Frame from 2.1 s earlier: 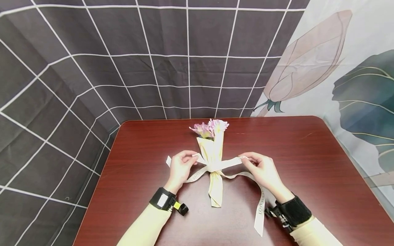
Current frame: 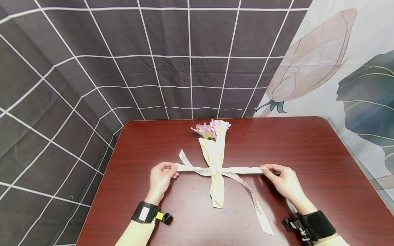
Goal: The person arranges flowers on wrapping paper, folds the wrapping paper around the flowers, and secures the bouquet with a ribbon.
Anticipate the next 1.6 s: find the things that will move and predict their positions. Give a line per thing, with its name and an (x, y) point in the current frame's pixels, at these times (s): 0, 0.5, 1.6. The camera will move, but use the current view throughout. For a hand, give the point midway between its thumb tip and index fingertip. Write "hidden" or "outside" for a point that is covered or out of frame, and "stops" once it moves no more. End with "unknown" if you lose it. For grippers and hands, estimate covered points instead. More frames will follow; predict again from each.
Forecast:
right hand: (265, 169) (270, 171) (272, 174)

